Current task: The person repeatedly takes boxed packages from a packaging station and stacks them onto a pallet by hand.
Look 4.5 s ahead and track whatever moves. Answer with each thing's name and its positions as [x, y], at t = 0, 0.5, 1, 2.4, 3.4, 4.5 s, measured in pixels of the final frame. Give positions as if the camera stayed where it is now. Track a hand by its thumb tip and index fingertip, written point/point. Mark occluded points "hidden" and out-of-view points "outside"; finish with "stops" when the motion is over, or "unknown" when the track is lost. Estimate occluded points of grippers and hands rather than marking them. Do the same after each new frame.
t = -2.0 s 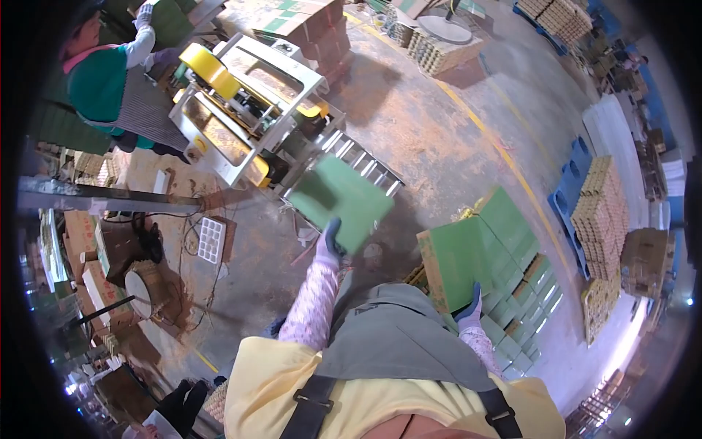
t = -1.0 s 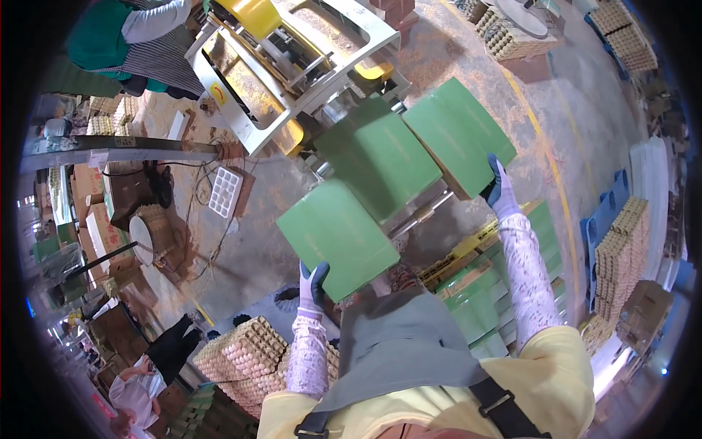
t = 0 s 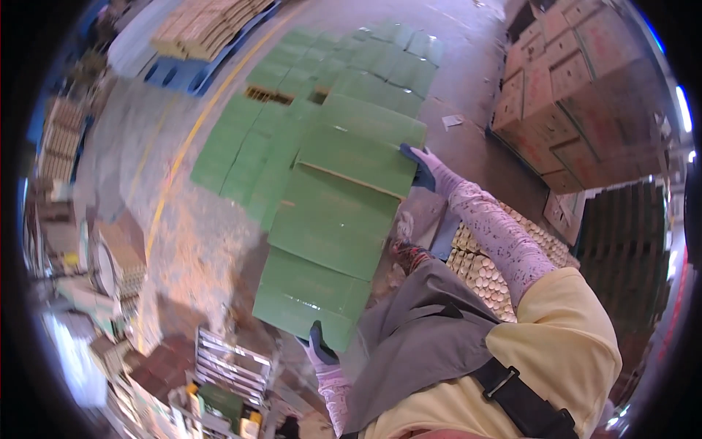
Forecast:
green cardboard box: [310, 299] [395, 98] [408, 83] stops
green cardboard box: [362, 146] [430, 33] stops
green cardboard box: [332, 223] [417, 55] stops
green cardboard box: hidden hidden hidden [224, 324] [225, 264] [197, 318]
green cardboard box: hidden hidden hidden [214, 356] [235, 383] [293, 384]
green cardboard box: hidden hidden hidden hidden [219, 395] [245, 349]
left hand: [313, 328]/[303, 319] [397, 114]/[384, 115] [411, 95]/[412, 100] [283, 264]/[262, 282] [267, 369]/[264, 366] [320, 395]/[316, 388]
right hand: [408, 147]/[405, 145] [453, 36]/[445, 41] [446, 38]/[441, 43] [445, 144]/[440, 140] [242, 226]/[243, 226] [212, 281]/[212, 276]

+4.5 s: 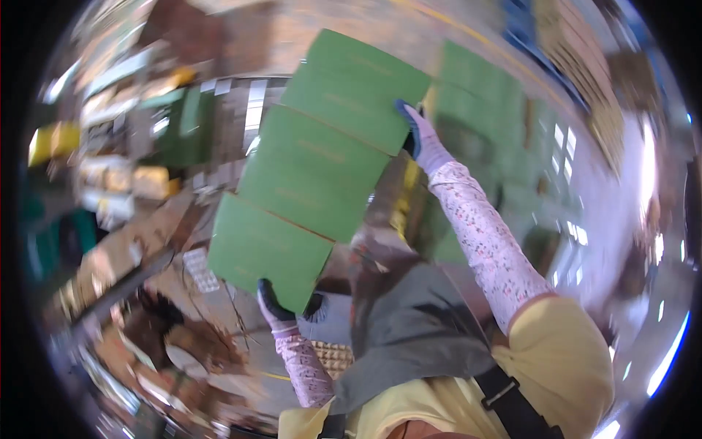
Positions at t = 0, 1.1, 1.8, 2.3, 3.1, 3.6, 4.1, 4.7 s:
green cardboard box: [356, 90] [526, 243] [525, 247] [525, 247] [525, 247] [525, 247] [525, 247] [512, 242]
green cardboard box: [269, 250] [451, 224] [460, 237] [460, 237] [460, 237] [460, 237] [460, 237] [464, 241]
green cardboard box: [313, 173] [493, 239] [498, 244] [498, 244] [498, 244] [463, 202] [492, 237] [492, 244]
left hand: [260, 285]/[263, 272] [425, 220]/[417, 210] [384, 182]/[381, 150] [441, 202]/[446, 170] [497, 162]/[497, 144] [464, 139]/[454, 139] [479, 154]/[469, 140] [433, 232]/[422, 231]
right hand: [405, 107]/[400, 101] [522, 261]/[511, 254] [492, 283]/[486, 279] [469, 272]/[466, 268] [484, 274]/[479, 264] [437, 252]/[434, 239] [487, 285]/[483, 281] [525, 257]/[536, 258]

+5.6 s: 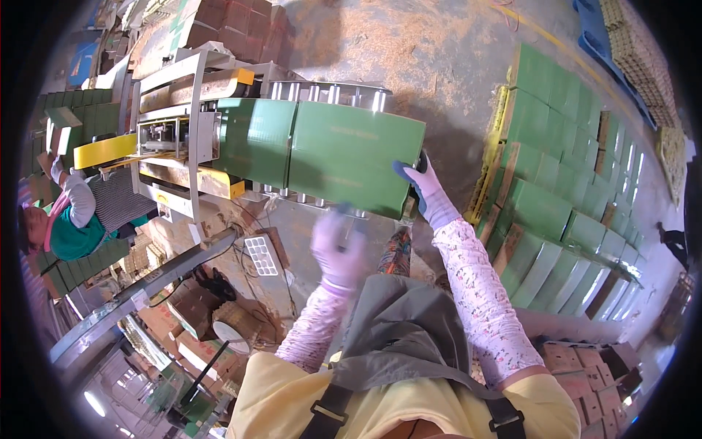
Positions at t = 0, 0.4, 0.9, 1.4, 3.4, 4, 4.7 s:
green cardboard box: [353, 157] [442, 193] [539, 276] [585, 327] [465, 73] outside [674, 138]
green cardboard box: [258, 140] [258, 144] [290, 203] [340, 362] [331, 246] outside hidden
green cardboard box: hidden hidden hidden [257, 213] [397, 145] outside hidden
left hand: [357, 226]/[347, 209] [258, 165]/[272, 159] [265, 216]/[294, 203] [297, 349]/[328, 324] [336, 311]/[319, 289] outside unknown
right hand: [400, 166]/[404, 146] [504, 227]/[493, 218] [559, 303]/[547, 282] [541, 326]/[530, 318] [524, 102]/[512, 102] [629, 40]/[616, 31] [676, 140]/[671, 138]

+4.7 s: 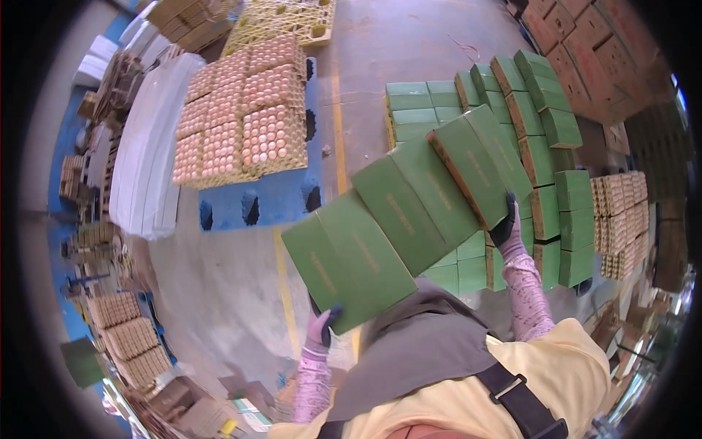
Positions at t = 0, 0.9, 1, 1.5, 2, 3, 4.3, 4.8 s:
green cardboard box: [480, 165] [454, 100] [453, 104] [459, 107] [443, 91] stops
green cardboard box: [348, 261] [386, 86] [384, 90] [382, 90] [377, 93] [382, 82] [521, 289] [445, 178]
green cardboard box: [417, 204] [416, 108] [415, 112] [420, 119] [410, 112] [408, 92] stops
green cardboard box: hidden hidden hidden hidden hidden hidden [554, 369] [493, 247]
left hand: [328, 308]/[316, 284] [371, 109]/[364, 107] [371, 112]/[362, 110] [371, 111]/[357, 106] [372, 113]/[355, 110] [366, 103]/[351, 102] [481, 282]/[479, 285] [416, 193]/[407, 186]
right hand: [511, 197]/[497, 189] [464, 111]/[460, 111] [463, 113]/[459, 113] [463, 118]/[466, 124] [406, 82]/[411, 75] [426, 105]/[440, 105] [540, 371]/[539, 366] [504, 271]/[507, 267]

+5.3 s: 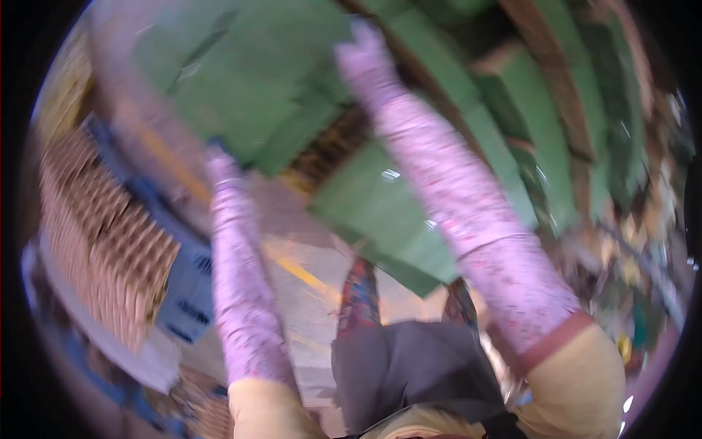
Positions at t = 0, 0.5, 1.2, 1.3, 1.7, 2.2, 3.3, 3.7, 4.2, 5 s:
green cardboard box: [230, 99] hidden hidden hidden [216, 109] [216, 109] hidden hidden hidden hidden
green cardboard box: [302, 44] hidden hidden hidden [287, 45] [287, 45] hidden hidden hidden hidden
green cardboard box: hidden [624, 281] [620, 291] [609, 298] [454, 323] [297, 196] hidden hidden [395, 215] [395, 215]
green cardboard box: hidden hidden [603, 288] [603, 289] [558, 266] [349, 101] hidden hidden [337, 95] [337, 95]
green cardboard box: hidden hidden hidden hidden hidden hidden [603, 287] [551, 297] [415, 314] [493, 278]
green cardboard box: hidden hidden hidden hidden hidden hidden [618, 305] [621, 304] [600, 319] [610, 342]
left hand: [211, 137]/[222, 128] [434, 263]/[417, 245] [591, 270]/[588, 263] [564, 285]/[562, 278] [362, 340]/[368, 314] [316, 225]/[303, 221] [609, 271]/[609, 251] [547, 321]/[544, 305] [407, 364]/[403, 348] [482, 324]/[478, 309]
right hand: [342, 60]/[343, 52] [606, 281]/[621, 284] [601, 302]/[599, 297] [602, 305]/[598, 298] [584, 299]/[584, 277] [398, 115]/[397, 85] [598, 312]/[592, 305] [594, 309]/[592, 302] [577, 323]/[567, 315] [589, 358]/[590, 354]

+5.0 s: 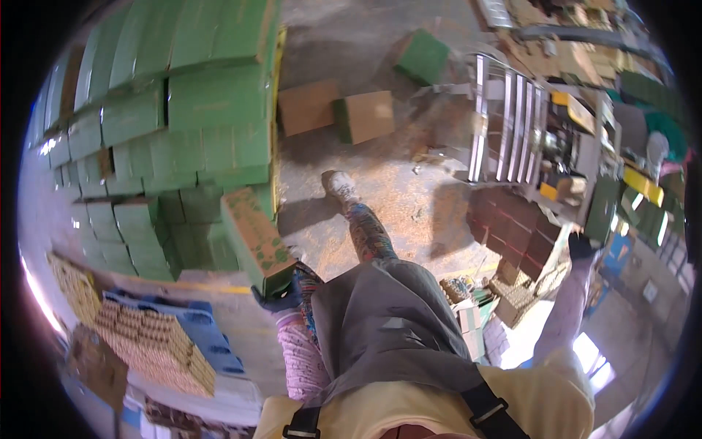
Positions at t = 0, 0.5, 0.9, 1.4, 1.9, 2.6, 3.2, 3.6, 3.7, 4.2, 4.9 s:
green cardboard box: [258, 239] [253, 230] [247, 235] [259, 261] [250, 279] [193, 256] hidden hidden hidden [186, 273] [186, 273]
green cardboard box: [602, 209] [614, 221] [620, 217] [591, 195] hidden hidden hidden hidden hidden hidden hidden
green cardboard box: [364, 116] [364, 116] [364, 116] [364, 116] [352, 118] [190, 242] hidden hidden hidden [179, 233] [179, 233]
green cardboard box: hidden hidden hidden hidden hidden hidden [511, 130] [485, 125] [466, 134] [268, 283] [254, 254]
green cardboard box: hidden hidden hidden hidden hidden hidden hidden [543, 132] [536, 125] [433, 184] [255, 195]
left hand: [252, 289]/[262, 273] [279, 275]/[264, 265] [252, 286]/[252, 277] [255, 304]/[262, 289] [251, 310]/[255, 295] [221, 272]/[222, 271] [392, 162]/[374, 132] [457, 96]/[438, 75] [411, 122]/[411, 107] [272, 319]/[272, 300] [242, 281]/[240, 285]
right hand: [586, 238]/[588, 227] [593, 241]/[598, 241] [594, 231]/[594, 227] [434, 190]/[421, 196] [365, 130]/[353, 129] [232, 264]/[220, 250] [503, 200]/[493, 195] [548, 164]/[530, 153] [542, 150]/[526, 142] [468, 212]/[460, 191] [273, 198]/[277, 182]

